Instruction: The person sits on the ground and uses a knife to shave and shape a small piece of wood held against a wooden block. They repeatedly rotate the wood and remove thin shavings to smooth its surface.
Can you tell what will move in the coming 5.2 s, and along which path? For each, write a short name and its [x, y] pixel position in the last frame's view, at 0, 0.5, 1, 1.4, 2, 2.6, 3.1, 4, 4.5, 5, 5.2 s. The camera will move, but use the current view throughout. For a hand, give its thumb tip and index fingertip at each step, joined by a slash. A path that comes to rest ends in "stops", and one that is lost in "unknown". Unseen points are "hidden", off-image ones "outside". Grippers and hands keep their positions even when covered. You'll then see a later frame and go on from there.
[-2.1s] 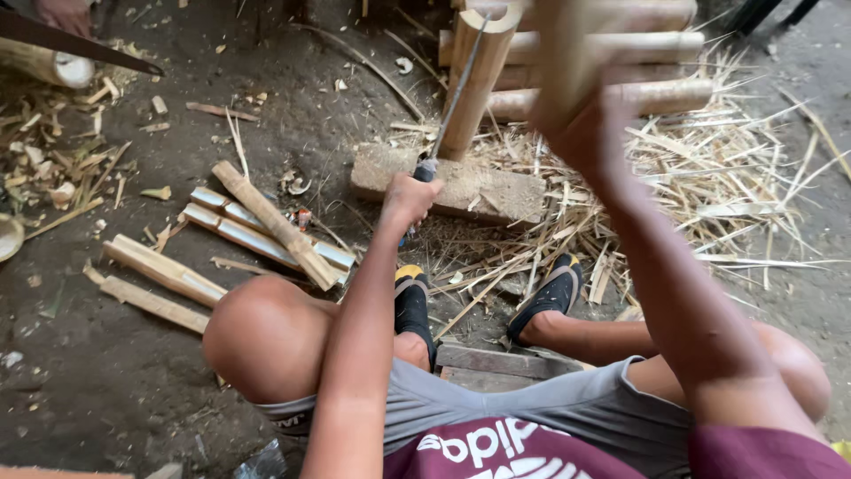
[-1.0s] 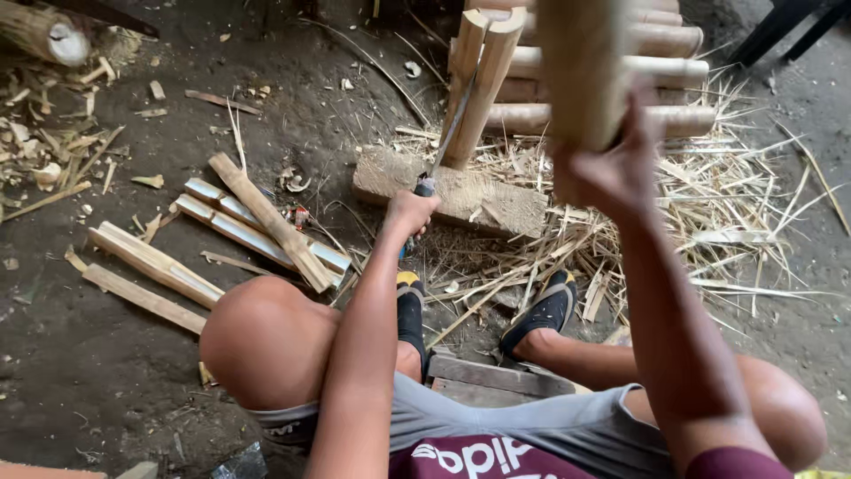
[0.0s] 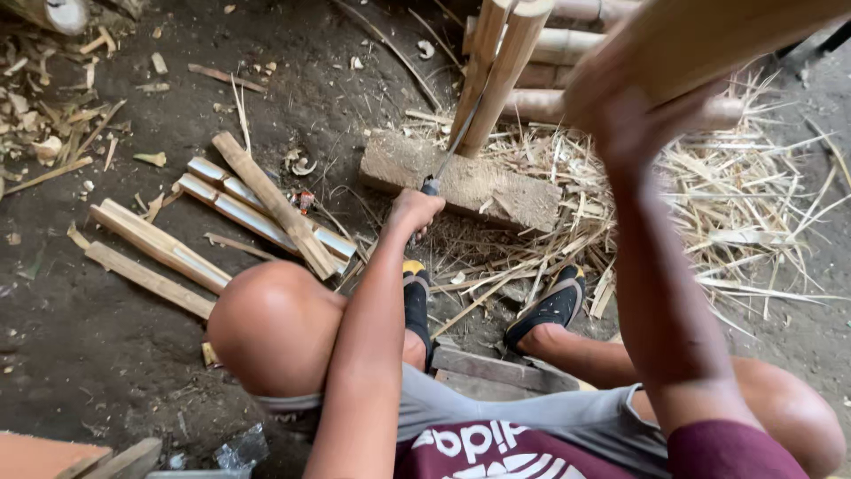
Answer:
machete with black and blue handle: [447, 157] [450, 165] [447, 164] [455, 167] [559, 112] [536, 98] [283, 147] [518, 115] [657, 160] [682, 136] [656, 93]
wooden club mallet: [718, 40] [522, 94] [494, 129] [604, 119] [630, 178] stops
bamboo workpiece: [503, 73] [503, 73] [503, 73] [503, 73] [503, 73] [503, 73] [503, 73] [503, 73] [657, 72] [698, 42] outside
split bamboo half: hidden hidden [582, 30] [582, 30] [582, 30] [554, 74] [228, 153] [264, 188] stops
left hand: [437, 206]/[429, 217] [443, 206]/[440, 218] [437, 206]/[427, 212] [442, 212]/[434, 218] [530, 179]/[522, 167] [454, 110]/[455, 88] [271, 229]/[267, 241] [456, 189]/[453, 188] [588, 165]/[589, 142] [573, 133]/[578, 124] [571, 82]/[576, 67]
right hand: [541, 159]/[560, 108] [505, 207]/[540, 168] [544, 209]/[549, 163] [548, 193]/[590, 174] [534, 162]/[529, 164] [510, 140]/[517, 140] [296, 202]/[303, 189] [490, 157]/[503, 155] [616, 181]/[628, 185] [628, 164]/[646, 167] [603, 143]/[622, 143]

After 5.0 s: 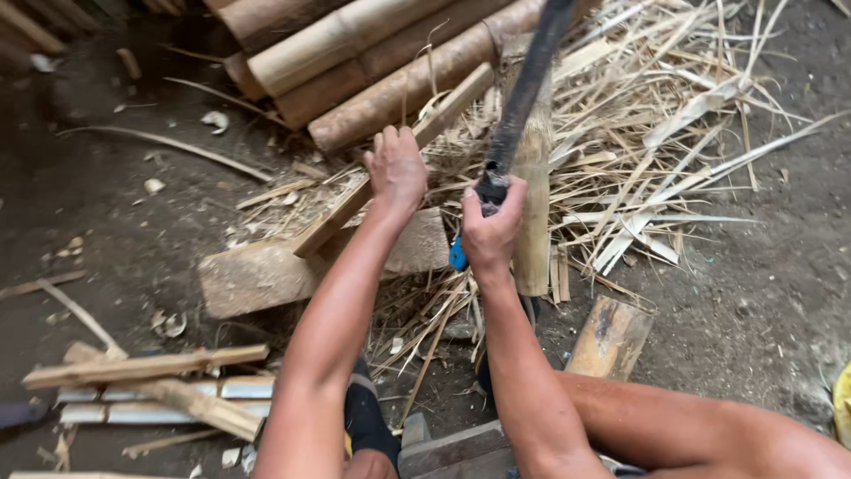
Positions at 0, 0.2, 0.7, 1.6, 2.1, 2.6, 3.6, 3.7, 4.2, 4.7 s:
machete with black and blue handle: [512, 126] [437, 134] [285, 365] [239, 423] [248, 420] [268, 406] outside outside [267, 478] [239, 324]
bamboo workpiece: [395, 157] [354, 126] [290, 313] [301, 341] [306, 335] [323, 329] [311, 290] [325, 269] [295, 302] [297, 277]
left hand: [410, 149]/[410, 135] [343, 152]/[339, 128] [325, 306]/[293, 279] [314, 311]/[301, 302] [310, 310]/[302, 301] [317, 311]/[307, 305] [311, 306]/[294, 287] [303, 306]/[267, 290] [277, 312]/[249, 289] [305, 298]/[295, 287]
right hand: [471, 187]/[493, 178] [414, 218]/[436, 203] [337, 437]/[340, 408] outside/[301, 455] outside/[306, 450] outside/[355, 462] outside outside outside [338, 394]/[347, 365]

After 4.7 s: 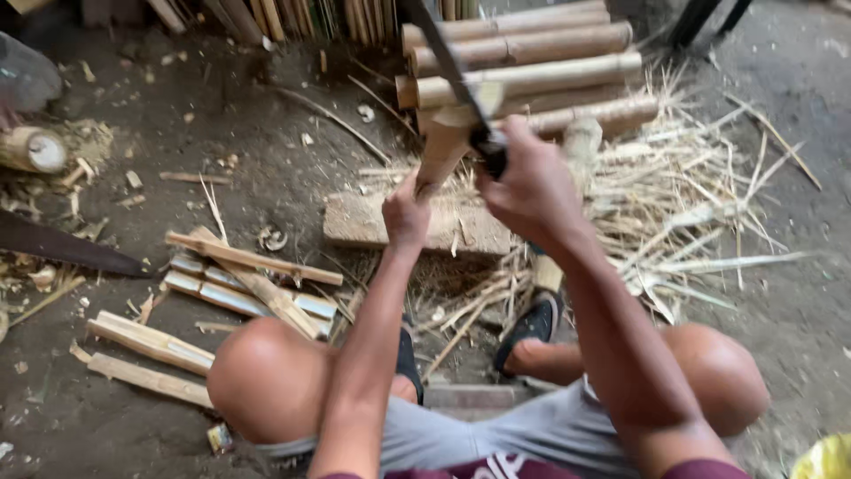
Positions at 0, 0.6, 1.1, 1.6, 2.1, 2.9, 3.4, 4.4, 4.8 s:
machete with black and blue handle: [463, 90] [448, 74] [440, 130] [484, 137] [557, 80] [473, 159] [452, 103] [431, 191] [431, 195]
bamboo workpiece: [449, 140] [456, 127] [433, 122] [462, 107] [534, 23] [478, 98] [500, 73] [420, 112] [431, 109]
left hand: [436, 171]/[428, 166] [433, 167]/[422, 154] [429, 206]/[406, 178] [434, 165]/[425, 159] [386, 196]/[385, 178] [371, 189]/[369, 167] [406, 152]/[364, 112] [431, 144]/[416, 147] [437, 142]/[416, 138]
right hand: [492, 170]/[503, 155] [490, 174]/[492, 151] [456, 176]/[469, 162] [478, 151]/[467, 133] [515, 96]/[521, 104] [460, 176]/[461, 174] [455, 168]/[462, 178] [446, 212]/[447, 202] [442, 212]/[446, 193]

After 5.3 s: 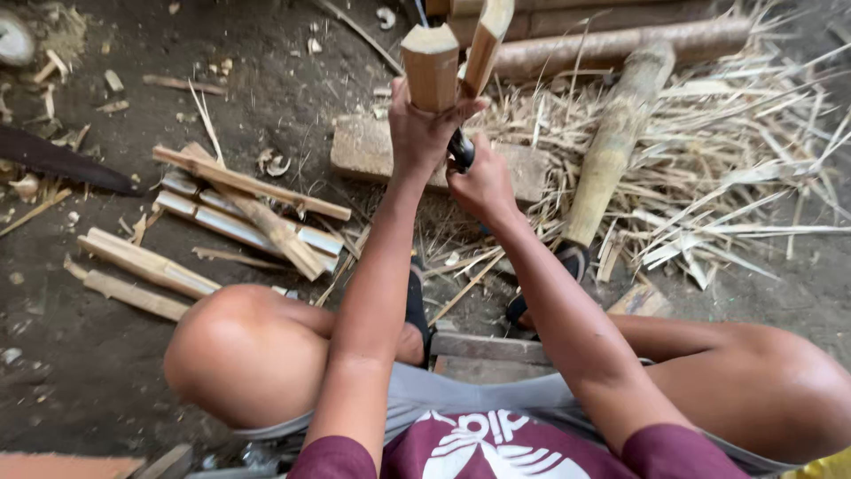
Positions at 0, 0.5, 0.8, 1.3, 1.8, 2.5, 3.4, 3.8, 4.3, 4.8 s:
machete with black and blue handle: [459, 144] [423, 156] [370, 179] [451, 120] [596, 138] [512, 133] [476, 165] [477, 150] [491, 137] [468, 162]
bamboo workpiece: [484, 56] [531, 100] [531, 100] [531, 100] [604, 79] [618, 136] [737, 166] hidden hidden hidden
split bamboo slat: [431, 80] [303, 94] [243, 198] [250, 238] stops
left hand: [480, 104]/[460, 90] [368, 105]/[338, 102] [262, 178]/[236, 208] [399, 130]/[395, 125] [518, 140]/[511, 115] [432, 86]/[417, 69] [437, 151]/[420, 178] [458, 153]/[440, 182] [449, 159]/[441, 180] [428, 159]/[431, 188]
right hand: [459, 172]/[471, 167] [434, 208]/[442, 201] [389, 227]/[397, 221] [439, 178]/[451, 176] [550, 173]/[557, 178] [502, 208]/[521, 205] [498, 248]/[513, 234] [492, 242]/[510, 222] [498, 240]/[511, 222] [480, 241]/[496, 228]

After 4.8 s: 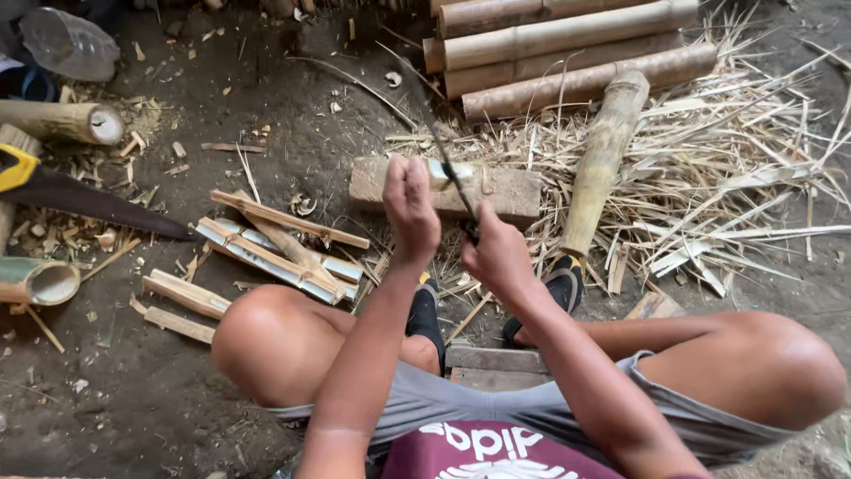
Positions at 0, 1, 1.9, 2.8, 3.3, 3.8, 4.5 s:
machete with black and blue handle: [447, 162] [457, 130] [448, 166] [420, 163] [462, 172] [486, 115] [472, 164]
bamboo workpiece: [437, 172] [433, 99] [427, 71] [385, 51] [375, 54] [382, 20] outside
left hand: [407, 162]/[413, 187] [413, 140]/[416, 169] [368, 142]/[380, 148] [352, 142]/[357, 144] [363, 105]/[379, 110] [416, 72]/[417, 78] [423, 65]/[422, 72]
right hand: [465, 234]/[479, 220] [467, 213]/[482, 201] [465, 236]/[471, 220] [448, 229]/[456, 212] [478, 223]/[486, 209] [482, 189]/[491, 186] [482, 213]/[491, 201]

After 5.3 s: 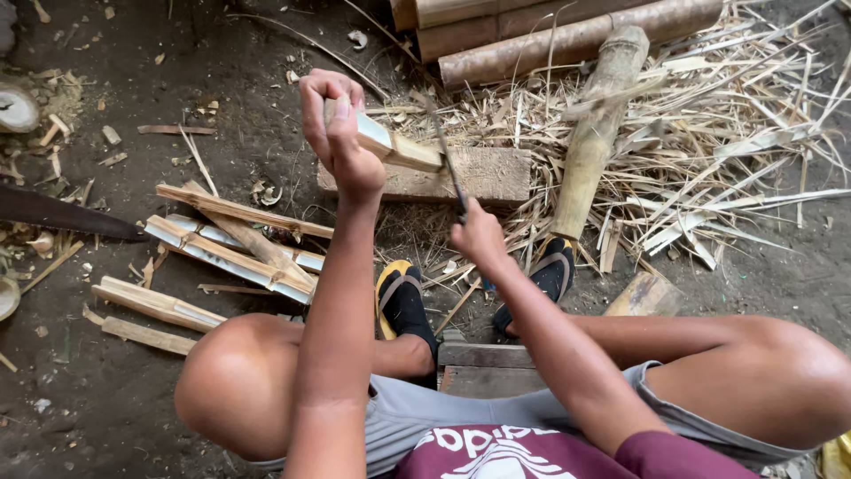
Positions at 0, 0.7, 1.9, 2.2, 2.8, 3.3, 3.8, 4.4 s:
machete with black and blue handle: [451, 173] [487, 173] [447, 168] [471, 141] [454, 159] [451, 165] [455, 181] [427, 191]
bamboo workpiece: [388, 144] [386, 119] [426, 198] [430, 188] [420, 178] [404, 179] [401, 181] [418, 199]
left hand: [350, 101]/[346, 105] [348, 60]/[340, 65] [437, 214]/[407, 199] [434, 212]/[403, 202] [425, 192]/[394, 182] [382, 168]/[376, 178] [364, 170]/[359, 187] [393, 195]/[386, 210]
right hand: [461, 221]/[473, 195] [487, 224]/[500, 219] [471, 244]/[480, 224] [485, 235]/[491, 218] [476, 222]/[483, 194] [476, 223]/[484, 212] [481, 231]/[490, 218] [469, 262]/[468, 234]

